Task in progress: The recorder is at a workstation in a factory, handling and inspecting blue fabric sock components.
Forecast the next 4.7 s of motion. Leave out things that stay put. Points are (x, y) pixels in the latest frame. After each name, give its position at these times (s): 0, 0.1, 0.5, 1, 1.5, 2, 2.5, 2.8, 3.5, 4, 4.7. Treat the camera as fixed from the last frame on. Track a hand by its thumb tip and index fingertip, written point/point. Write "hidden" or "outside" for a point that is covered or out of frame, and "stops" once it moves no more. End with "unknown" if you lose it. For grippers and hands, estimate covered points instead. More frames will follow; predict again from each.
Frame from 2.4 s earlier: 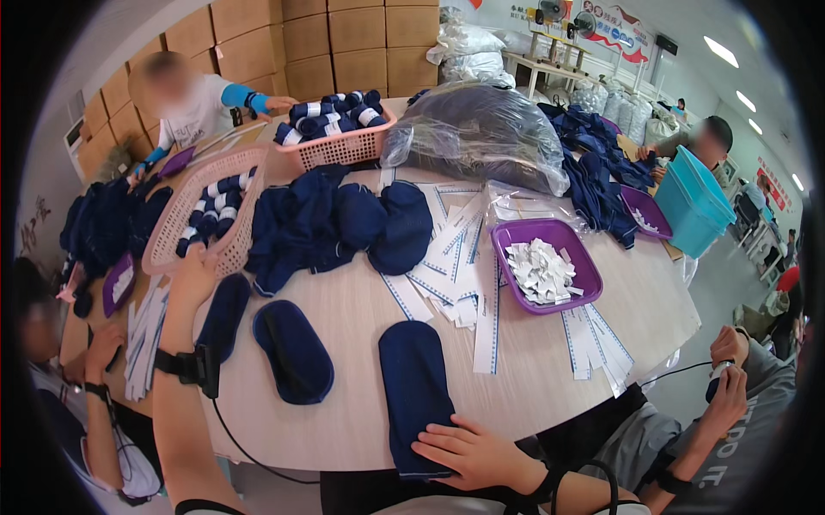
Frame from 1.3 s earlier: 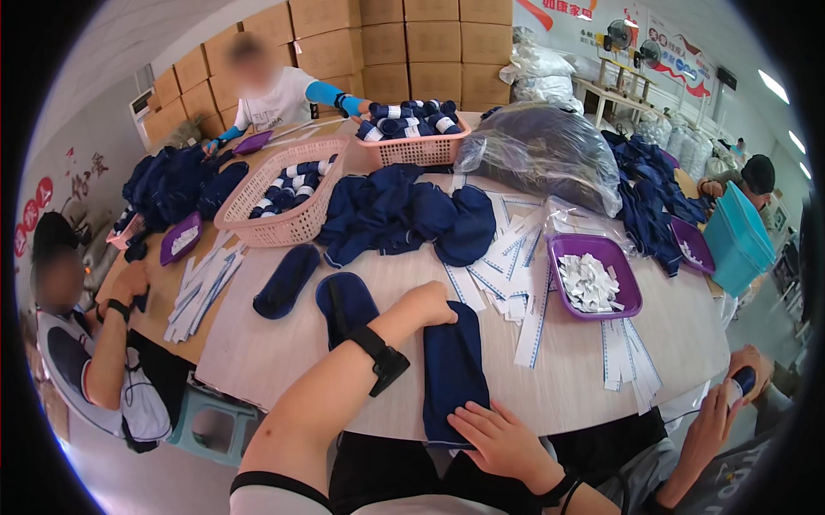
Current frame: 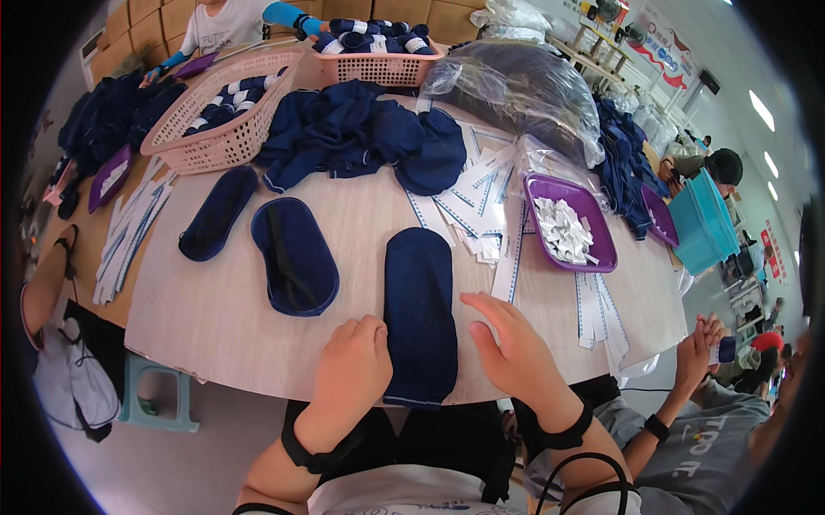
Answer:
navy blue sock bundle: (420, 317) (420, 317) (419, 313) (419, 315) (419, 314) (422, 298) (426, 324) (427, 320) (426, 324) (430, 327) (421, 329)
left hand: (386, 335)/(379, 331) (391, 337)/(384, 333) (395, 334)/(388, 333) (381, 330)/(373, 330) (382, 317)/(372, 319) (445, 362)/(438, 320) (445, 412)/(435, 354) stops
right hand: (476, 331)/(467, 301) (459, 326)/(457, 289) (434, 362)/(439, 317) (433, 363)/(437, 316) unknown

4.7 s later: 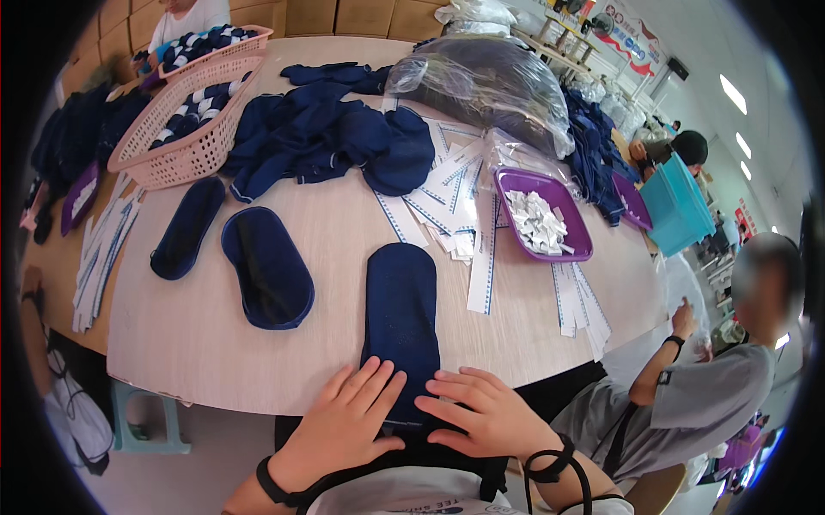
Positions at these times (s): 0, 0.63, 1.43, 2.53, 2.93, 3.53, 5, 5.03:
navy blue sock bundle: (401, 332) (420, 327) (414, 330) (420, 326) (415, 327) (417, 327) (417, 318) (417, 318)
left hand: (403, 435)/(399, 379) (405, 414)/(408, 371) (373, 346)/(368, 350) (398, 334)/(388, 343) (375, 320)/(367, 330) (384, 328)/(375, 334) (418, 394)/(420, 373) (417, 394)/(420, 373)
right hand: (436, 430)/(423, 398) (450, 407)/(429, 392) (447, 416)/(426, 397) (435, 361)/(442, 321) (435, 364)/(442, 321) (440, 401)/(429, 366) (448, 392)/(444, 376) (448, 391)/(444, 376)

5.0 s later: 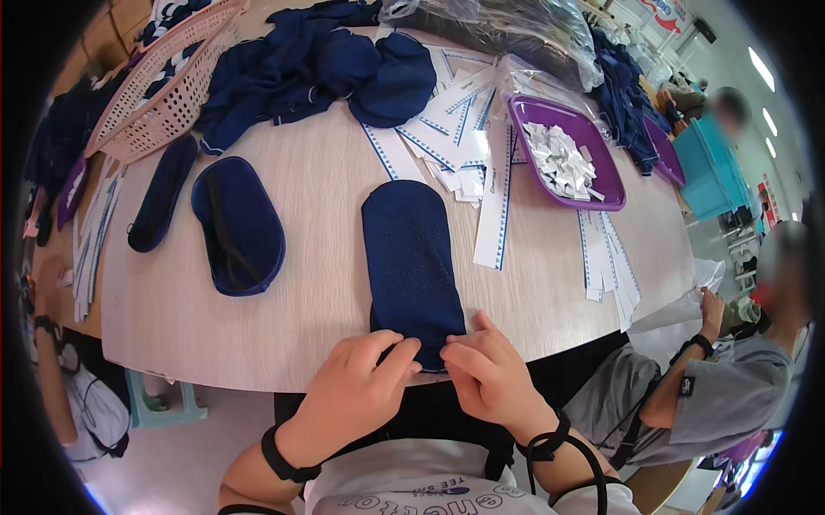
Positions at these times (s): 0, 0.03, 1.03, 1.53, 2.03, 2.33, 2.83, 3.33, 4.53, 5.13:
navy blue sock bundle: (412, 277) (412, 277) (411, 277) (410, 276) (408, 277) (404, 276) (405, 272) (402, 278) (411, 276) (406, 255)
left hand: (411, 370)/(413, 345) (410, 369)/(413, 345) (411, 370)/(411, 348) (412, 366)/(413, 346) (402, 353)/(408, 349) (403, 354)/(403, 348) (414, 376)/(413, 346) unknown
right hand: (448, 366)/(443, 349) (448, 366)/(443, 349) (446, 383)/(453, 370) (452, 358)/(440, 347) (456, 370)/(436, 356) (445, 372)/(435, 354) (446, 350)/(435, 339) (451, 372)/(436, 354) (437, 345)/(435, 337) (433, 329)/(419, 310)

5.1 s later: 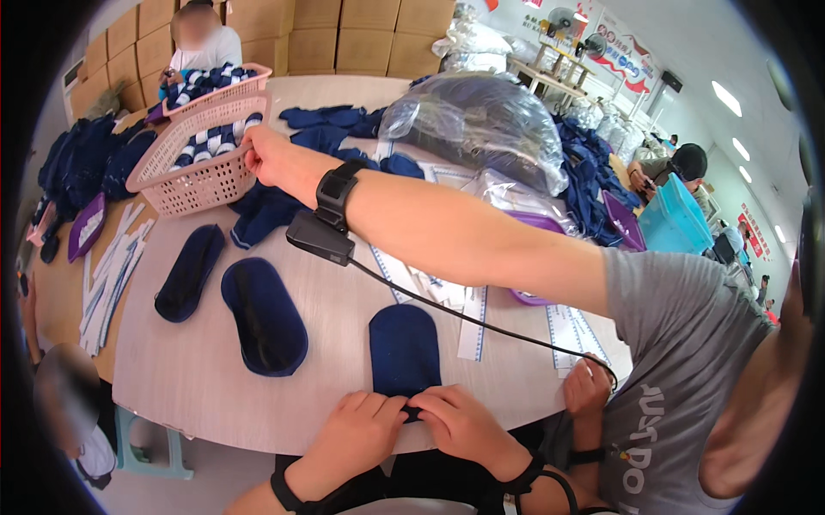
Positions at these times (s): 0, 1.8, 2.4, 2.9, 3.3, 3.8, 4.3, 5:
navy blue sock bundle: (405, 360) (402, 383) (406, 392) stops
left hand: (402, 423)/(406, 405) (408, 443)/(408, 417) (408, 454)/(408, 428) (363, 429)/(375, 414) (388, 441)/(377, 439) (371, 432)/(364, 435) (388, 441)/(383, 429) (406, 451)/(408, 429)
right hand: (427, 417)/(415, 402) (430, 430)/(422, 419) (431, 449)/(425, 431) (431, 438)/(422, 418) (432, 436)/(421, 417) (432, 436)/(421, 418) (432, 434)/(421, 417) (428, 439)/(422, 418)

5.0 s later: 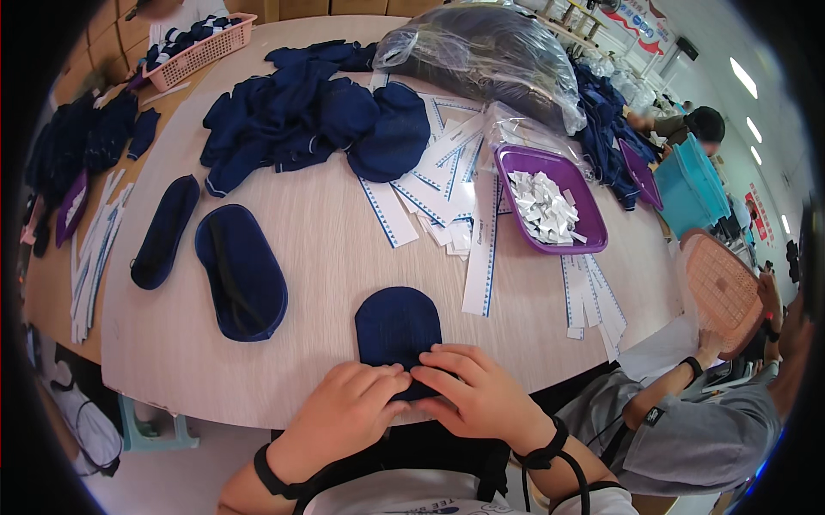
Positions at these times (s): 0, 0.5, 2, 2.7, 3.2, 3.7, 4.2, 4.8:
navy blue sock bundle: (400, 339) (396, 346) (396, 345) (398, 350) (395, 356) (404, 366) (403, 355) (406, 382)
left hand: (402, 410)/(404, 385) (403, 415)/(401, 382) (392, 405)/(394, 376) (398, 400)/(391, 363) (388, 405)/(389, 369) (395, 415)/(397, 377) (393, 401)/(396, 366) (396, 414)/(393, 384)
right hand: (427, 397)/(420, 372) (424, 402)/(414, 380) (416, 392)/(407, 366) (418, 384)/(406, 356) (417, 387)/(404, 358) (429, 400)/(413, 379) (421, 376)/(407, 351) (422, 410)/(410, 386)

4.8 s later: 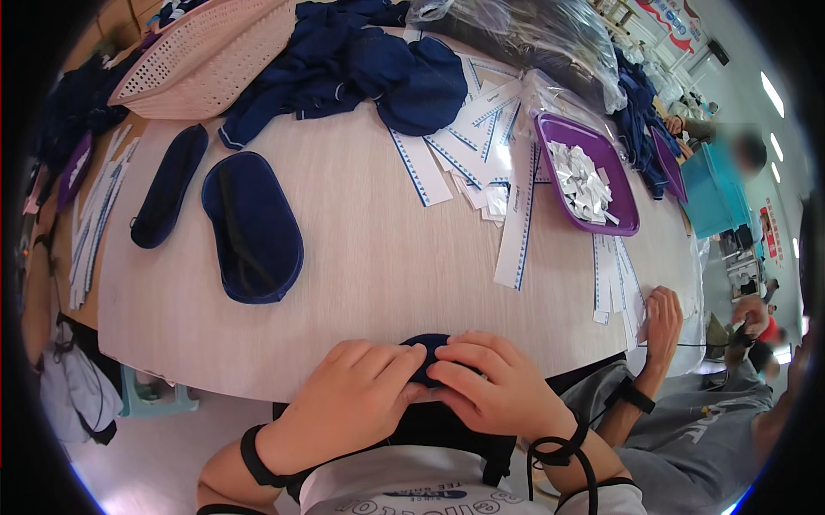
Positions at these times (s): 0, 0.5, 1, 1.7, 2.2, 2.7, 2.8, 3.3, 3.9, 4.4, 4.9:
navy blue sock bundle: (429, 357) (427, 350) (423, 382) (443, 390) (442, 392) (464, 425) (458, 428) (432, 438) (449, 408) (467, 392) (454, 395)
left hand: (416, 392)/(416, 359) (424, 369)/(429, 311) (432, 402)/(423, 341) (447, 414)/(450, 356) (459, 409)/(452, 368) (479, 408)/(490, 387) (478, 417)/(490, 394) (411, 422)/(409, 391) (416, 433)/(407, 410) (409, 420)/(395, 405) (397, 387)/(441, 344)
right hand: (444, 388)/(434, 362) (442, 340)/(434, 316) (436, 399)/(439, 346) (467, 394)/(458, 346) (459, 407)/(454, 387) (492, 459)/(485, 451) (493, 460)/(480, 458) (464, 461)/(454, 466) (449, 448)/(439, 443) (447, 432)/(440, 429) (440, 440)/(437, 443)

